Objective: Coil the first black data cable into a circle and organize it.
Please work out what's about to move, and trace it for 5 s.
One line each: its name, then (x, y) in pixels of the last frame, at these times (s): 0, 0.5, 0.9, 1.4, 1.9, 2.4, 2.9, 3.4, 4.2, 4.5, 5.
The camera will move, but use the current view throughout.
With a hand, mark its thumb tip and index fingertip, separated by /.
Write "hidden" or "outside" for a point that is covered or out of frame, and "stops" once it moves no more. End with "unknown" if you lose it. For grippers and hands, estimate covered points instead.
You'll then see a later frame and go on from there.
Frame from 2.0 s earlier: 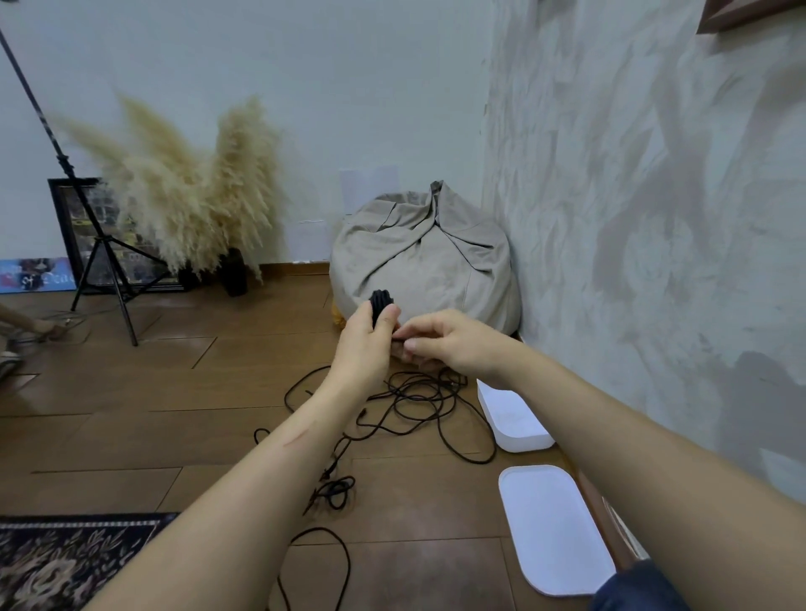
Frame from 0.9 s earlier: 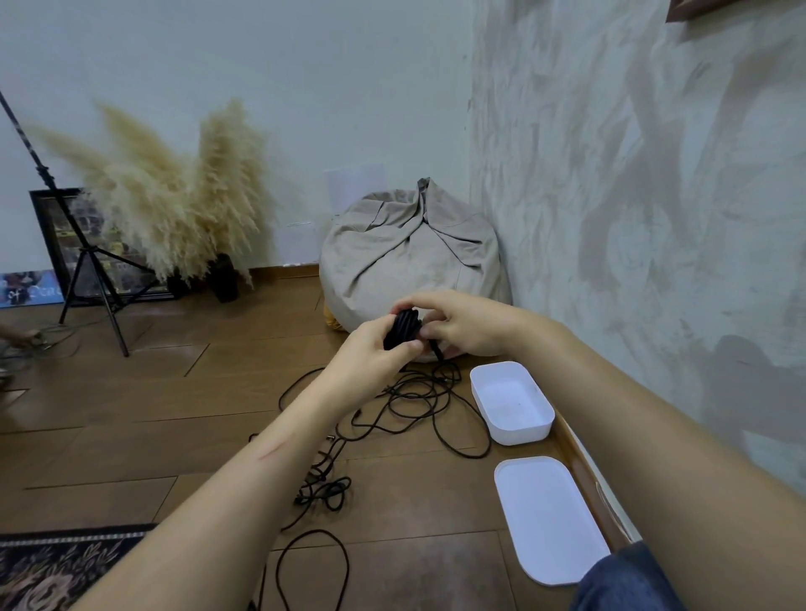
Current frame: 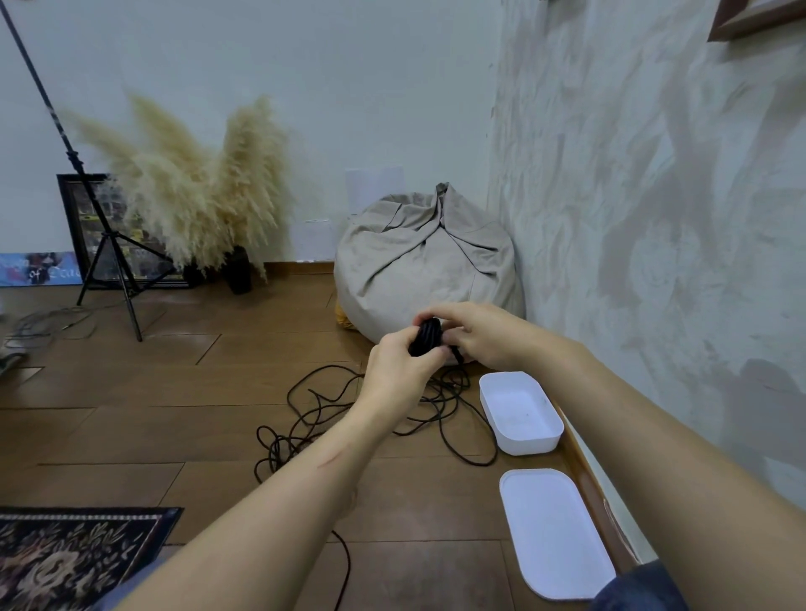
black data cable: (427, 336) (422, 327) (418, 326) (415, 333) (424, 357) (419, 355) (429, 341) (423, 333) (425, 344) (433, 349) (431, 363)
left hand: (443, 344)/(442, 348) (437, 336)/(439, 336) (435, 338)/(434, 340) (435, 345)/(434, 347) (428, 336)/(449, 350) (418, 331)/(428, 341) (438, 340)/(432, 330) (427, 324)/(422, 321) (439, 345)/(430, 340) (419, 350)/(429, 339) (407, 364)/(419, 347)
right hand: (450, 333)/(415, 326) (437, 325)/(413, 312) (435, 322)/(410, 309) (432, 329)/(406, 315) (448, 339)/(417, 339) (438, 339)/(412, 336) (441, 328)/(422, 314) (435, 322)/(432, 312) (416, 330)/(429, 325) (427, 339)/(436, 324) (431, 353)/(431, 338)

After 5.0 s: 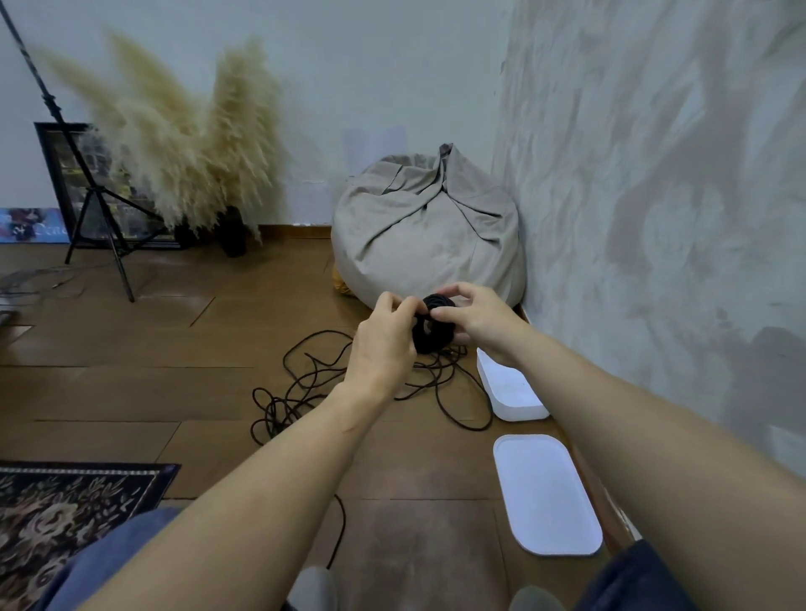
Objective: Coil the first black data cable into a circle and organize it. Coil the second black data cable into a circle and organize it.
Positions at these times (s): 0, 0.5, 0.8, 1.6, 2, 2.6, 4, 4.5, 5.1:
black data cable: (433, 325) (416, 377) (416, 415) (424, 477) (419, 485) (422, 489) (428, 529) stops
left hand: (408, 325)/(421, 308) (399, 362)/(392, 366) (381, 389)/(379, 394) (380, 460)/(386, 459) (404, 460)/(411, 473) (419, 483)/(413, 476) (426, 544)/(424, 495) (419, 478)/(411, 460) (412, 401)/(407, 387)
right hand: (433, 314)/(433, 299) (415, 369)/(413, 354) (418, 407)/(413, 393) (426, 468)/(421, 454) (421, 474)/(416, 466) (424, 474)/(418, 467) (435, 521)/(429, 500) (445, 475)/(441, 474) (433, 399)/(424, 382)

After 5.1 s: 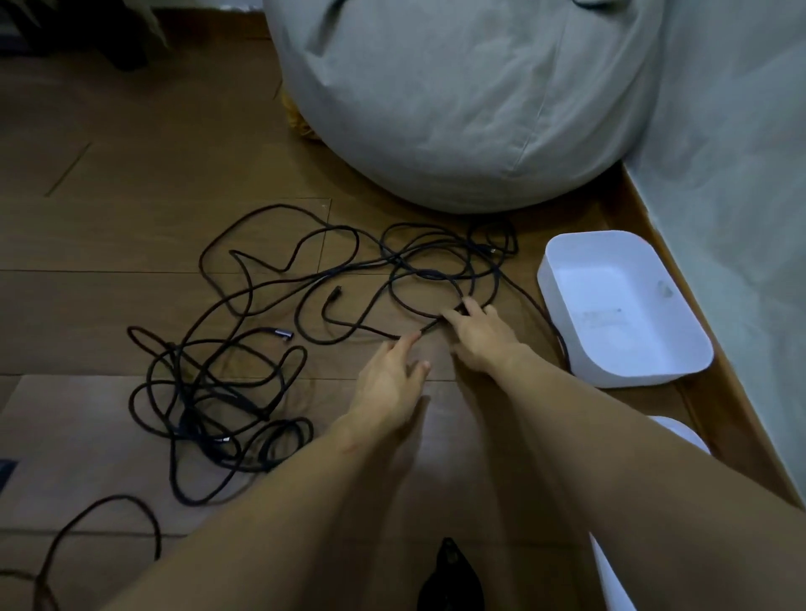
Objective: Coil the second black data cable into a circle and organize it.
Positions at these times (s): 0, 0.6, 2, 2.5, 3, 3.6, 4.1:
black data cable: (428, 277) (428, 257) hidden hidden hidden hidden hidden
left hand: (424, 357)/(415, 325) (405, 275)/(395, 237) unknown
right hand: (460, 342)/(444, 307) (461, 250)/(472, 243) unknown

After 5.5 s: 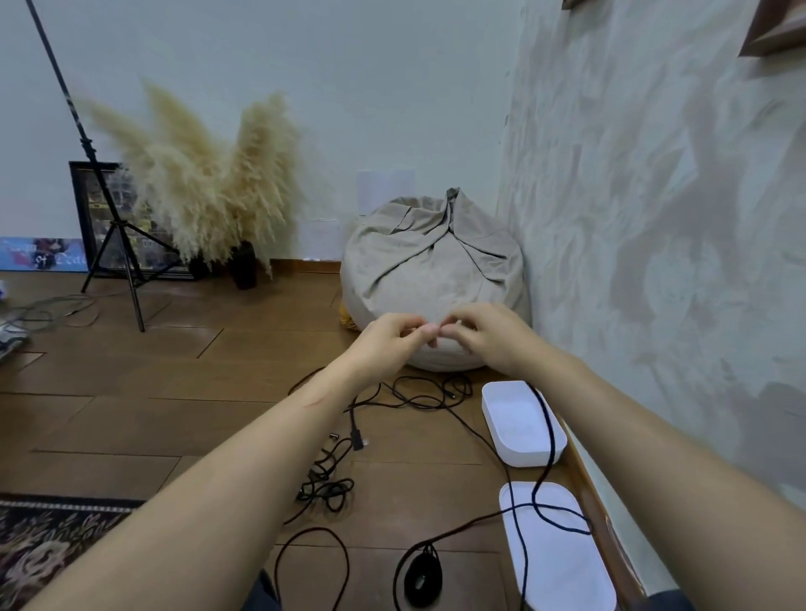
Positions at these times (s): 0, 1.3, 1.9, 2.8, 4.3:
black data cable: (438, 330) (443, 312) (444, 323) (446, 329) (447, 347)
left hand: (436, 324)/(435, 349) (425, 318)/(444, 327) (442, 337)/(459, 346) (451, 336)/(471, 349) (456, 308)/(488, 339)
right hand: (439, 328)/(438, 336) (453, 318)/(452, 312) (469, 305)/(471, 317) (474, 296)/(467, 300) (454, 318)/(466, 317)

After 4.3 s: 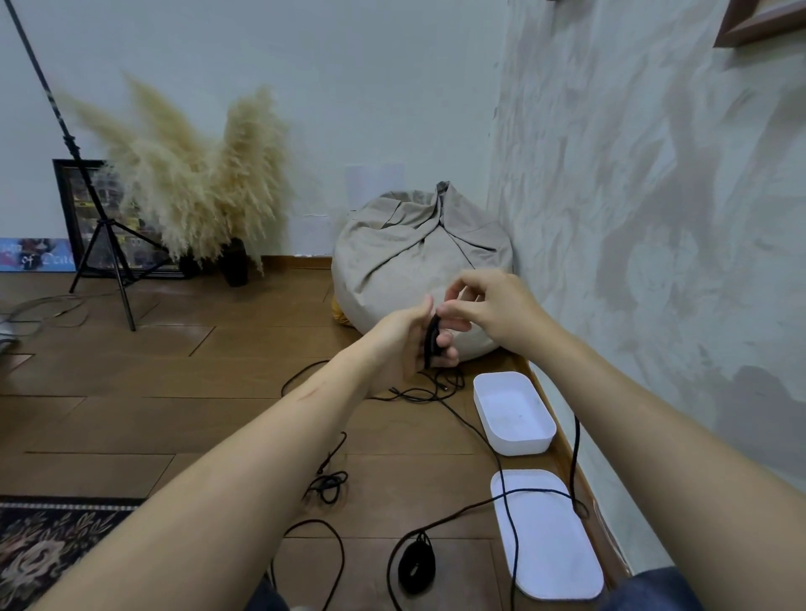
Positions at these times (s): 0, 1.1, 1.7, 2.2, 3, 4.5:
black data cable: (432, 338) (380, 291) (434, 330) (432, 325) (445, 325) (431, 324)
left hand: (441, 299)/(472, 329) (390, 285)/(400, 282) (452, 312)/(462, 328) (449, 314)/(464, 328) (463, 310)/(481, 319) (445, 309)/(453, 322)
right hand: (439, 309)/(450, 308) (414, 354)/(415, 362) (449, 299)/(444, 299) (456, 297)/(436, 306) (456, 288)/(449, 292) (453, 296)/(440, 296)

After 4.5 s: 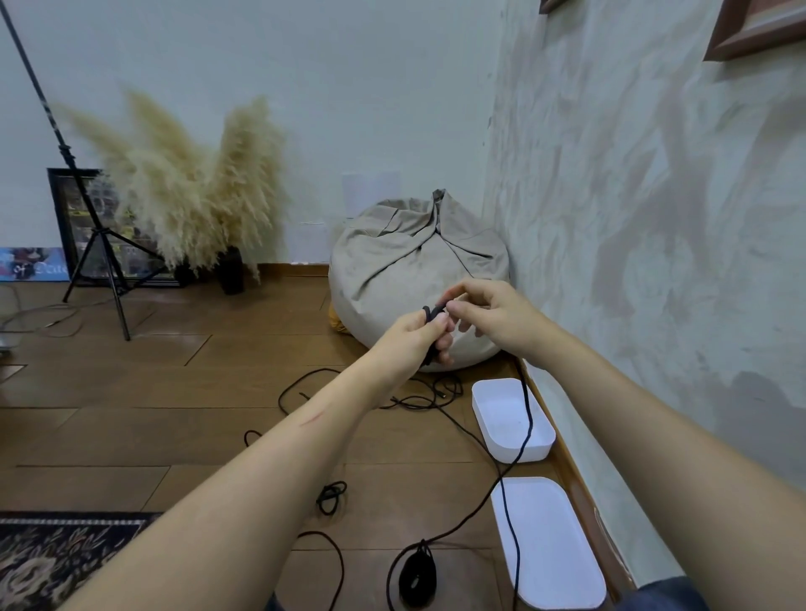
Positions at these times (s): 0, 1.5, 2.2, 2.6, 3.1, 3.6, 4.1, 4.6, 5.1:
black data cable: (432, 333) (446, 333) (361, 292) (422, 339) (434, 322) (425, 316) (435, 327) (425, 296) (385, 307)
left hand: (446, 318)/(454, 331) (463, 313)/(477, 327) (376, 287)/(386, 301) (427, 306)/(444, 333) (453, 323)/(457, 334) (441, 315)/(450, 322) (447, 311)/(464, 324) (436, 273)/(450, 279) (399, 309)/(402, 326)
right hand: (454, 305)/(440, 304) (453, 290)/(455, 289) (410, 368)/(423, 379) (437, 311)/(432, 306) (445, 302)/(451, 299) (452, 289)/(444, 291) (464, 295)/(452, 289) (424, 316)/(415, 331) (417, 335)/(413, 345)

